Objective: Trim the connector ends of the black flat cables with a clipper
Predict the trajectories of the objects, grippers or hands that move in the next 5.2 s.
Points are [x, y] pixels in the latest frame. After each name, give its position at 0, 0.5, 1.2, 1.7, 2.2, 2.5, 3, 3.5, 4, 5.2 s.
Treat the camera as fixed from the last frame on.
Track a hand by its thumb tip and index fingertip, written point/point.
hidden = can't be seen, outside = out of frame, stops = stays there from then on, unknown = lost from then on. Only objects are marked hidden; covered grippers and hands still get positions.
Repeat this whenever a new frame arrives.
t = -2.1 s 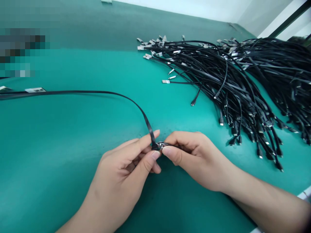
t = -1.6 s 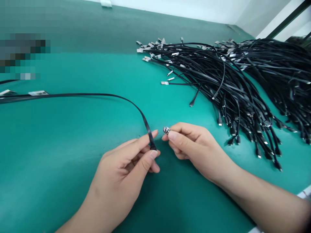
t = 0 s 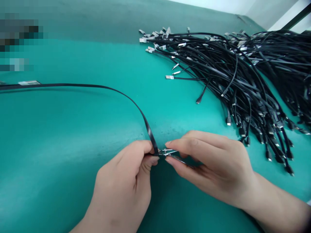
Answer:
left hand: [147, 153]/[155, 155] [145, 154]/[156, 159] [145, 155]/[157, 163] [146, 155]/[158, 162] [149, 150]/[155, 148] [150, 150]/[157, 137] [152, 150]/[156, 139] [153, 149]/[157, 139] [152, 149]/[157, 137] [151, 150]/[158, 139]
right hand: [170, 159]/[168, 154] [171, 159]/[168, 157] [172, 160]/[175, 164] [172, 158]/[175, 164] [184, 137]/[184, 136] [168, 161]/[157, 144] [171, 160]/[164, 154] [172, 145]/[172, 153] [169, 150]/[168, 158] [165, 148]/[172, 164]

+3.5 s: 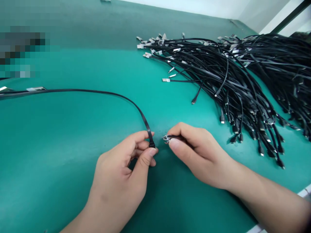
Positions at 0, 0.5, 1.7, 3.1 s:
right hand: [168, 140]/[168, 148] [166, 146]/[165, 153] [162, 145]/[168, 159] [170, 124]/[167, 136]

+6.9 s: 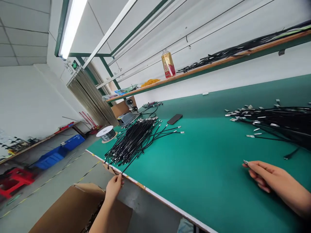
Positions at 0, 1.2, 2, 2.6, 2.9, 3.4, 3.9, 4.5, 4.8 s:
right hand: [244, 161]/[247, 169] [255, 150]/[248, 157] [254, 157]/[259, 163] [266, 164]/[268, 169] [268, 161]/[275, 168] [264, 162]/[271, 168] [262, 180]/[269, 185] [265, 180]/[266, 176] [277, 147]/[279, 154]

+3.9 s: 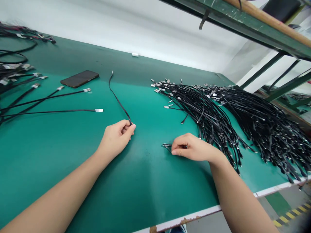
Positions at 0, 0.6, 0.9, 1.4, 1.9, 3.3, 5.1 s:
left hand: [137, 127]/[133, 132] [148, 139]/[151, 142] [155, 149]/[158, 151] [153, 146]/[157, 143] [154, 148]/[157, 134] [152, 148]/[157, 134] [217, 110]/[212, 103]
right hand: [172, 153]/[175, 154] [173, 152]/[174, 149] [184, 122]/[184, 127] [181, 122]/[175, 121] [169, 138]/[162, 132] [162, 149]/[156, 147] [164, 121]/[162, 121]

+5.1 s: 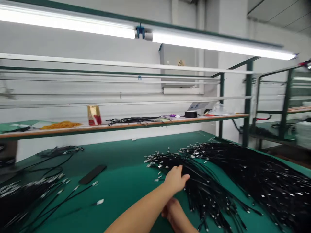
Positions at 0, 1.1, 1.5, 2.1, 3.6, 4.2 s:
left hand: [189, 173]/[186, 167] [34, 217]/[29, 211] unknown
right hand: [157, 195]/[157, 196] [158, 202]/[162, 208] [156, 202]/[162, 210] [158, 200]/[158, 209] [148, 230]/outside [148, 230]/outside

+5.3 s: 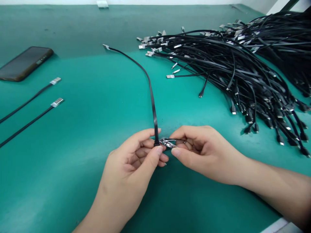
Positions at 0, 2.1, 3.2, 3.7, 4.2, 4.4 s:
left hand: [162, 147]/[162, 134] outside/[237, 3] outside [14, 179]/[19, 162] [33, 204]/[65, 183] [134, 154]/[134, 146]

